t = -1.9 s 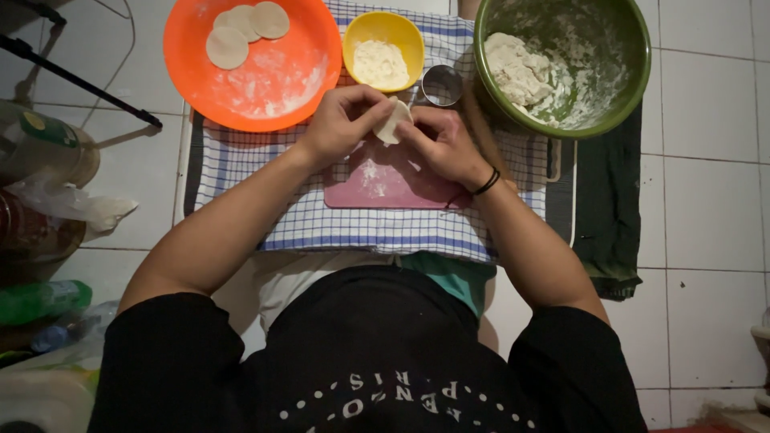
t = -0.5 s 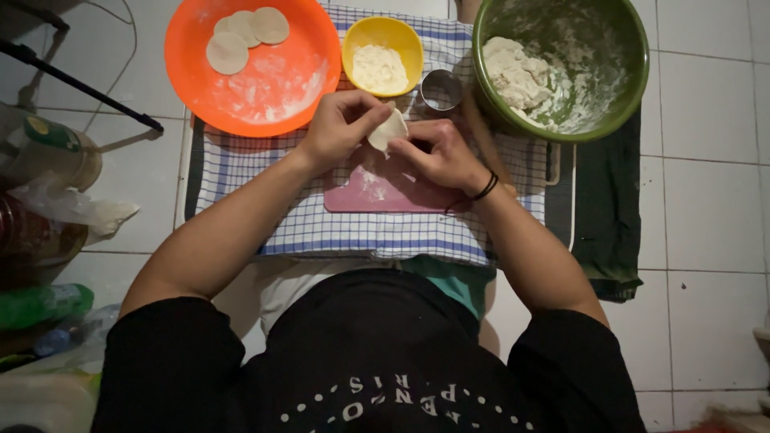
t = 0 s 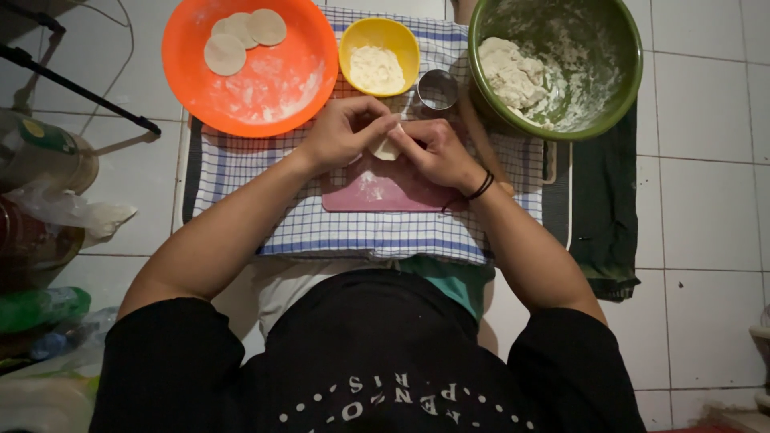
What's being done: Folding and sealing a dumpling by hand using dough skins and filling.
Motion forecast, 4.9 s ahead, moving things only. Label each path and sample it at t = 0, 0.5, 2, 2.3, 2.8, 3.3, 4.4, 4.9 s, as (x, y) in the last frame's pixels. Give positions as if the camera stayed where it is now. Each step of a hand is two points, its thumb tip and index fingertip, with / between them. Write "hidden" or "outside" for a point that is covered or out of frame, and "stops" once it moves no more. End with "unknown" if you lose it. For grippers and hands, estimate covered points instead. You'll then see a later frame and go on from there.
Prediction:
white dumpling wrapper: (387, 146) (393, 120) (398, 115) (397, 114) (398, 119) (398, 117) (392, 122) (390, 123)
left hand: (392, 122)/(392, 124) (391, 117)/(391, 106) (391, 119)/(394, 111) (390, 118)/(393, 113) (389, 118)/(386, 84) (393, 118)/(397, 107) (393, 123)/(395, 120) (392, 134)/(396, 103)
right hand: (392, 134)/(405, 159) (392, 135)/(401, 145) (393, 124)/(401, 141) (397, 122)/(401, 142) (396, 125)/(403, 147) (395, 125)/(402, 146) (392, 133)/(404, 153) (399, 126)/(418, 157)

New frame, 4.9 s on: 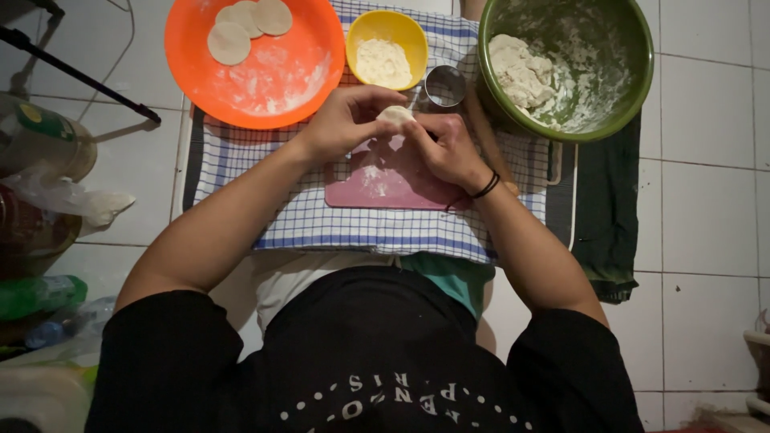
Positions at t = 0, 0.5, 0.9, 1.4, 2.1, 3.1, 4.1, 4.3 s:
white dumpling wrapper: (396, 117) (395, 129) (401, 129) (401, 136) (402, 145) stops
left hand: (397, 128)/(402, 97) (401, 141)/(403, 115) (403, 145)/(402, 115) (401, 143)/(403, 118) (401, 147)/(406, 125) (399, 154)/(411, 113) (395, 153)/(410, 111) (393, 152)/(410, 108)
right hand: (405, 120)/(423, 153) (404, 123)/(426, 155) (409, 122)/(427, 156) (401, 126)/(415, 160) (399, 129)/(416, 159) stops

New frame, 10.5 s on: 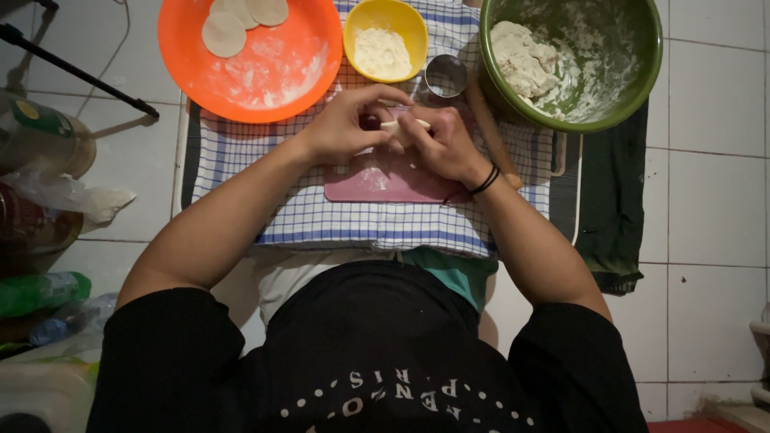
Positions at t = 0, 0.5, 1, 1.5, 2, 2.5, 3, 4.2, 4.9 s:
white dumpling wrapper: (402, 130) (399, 129) (399, 131) (401, 122) (401, 122) (398, 132) (405, 113) (404, 107) (403, 104)
left hand: (399, 150)/(413, 102) (399, 137)/(397, 126) (396, 128)/(394, 123) (400, 139)/(391, 139) (401, 137)/(399, 126) (399, 125)/(403, 121) (398, 114)/(401, 109) (397, 115)/(402, 101) (394, 106)/(392, 102)
right hand: (402, 116)/(411, 143) (410, 114)/(408, 139) (411, 113)/(416, 146) (405, 118)/(412, 142) (403, 117)/(411, 145) (407, 113)/(418, 147) (392, 123)/(405, 141) (400, 115)/(403, 130) (381, 136)/(402, 132)

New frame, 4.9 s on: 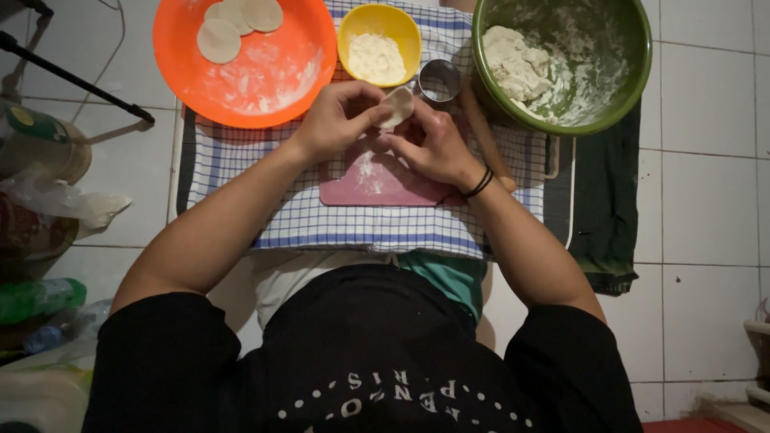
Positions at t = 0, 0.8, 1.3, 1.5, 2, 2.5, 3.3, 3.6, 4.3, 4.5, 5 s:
white dumpling wrapper: (397, 107) (397, 108) (398, 111) (395, 110) (395, 111) (394, 110) (396, 116) (394, 113) (397, 118) stops
left hand: (389, 109)/(386, 105) (386, 114)/(392, 99) (396, 126)/(396, 101) (388, 112)/(388, 98) (388, 113)/(389, 102) (390, 114)/(390, 102) (393, 112)/(397, 101) (390, 106)/(393, 98) (393, 113)/(396, 108) stops
right hand: (376, 138)/(396, 134) (393, 135)/(394, 107) (395, 121)/(397, 126) (389, 125)/(392, 123) (390, 125)/(391, 123) (388, 126)/(391, 126) (385, 130)/(395, 133) (384, 128)/(393, 128) (388, 125)/(393, 138) (388, 127)/(397, 142) (388, 127)/(399, 142)

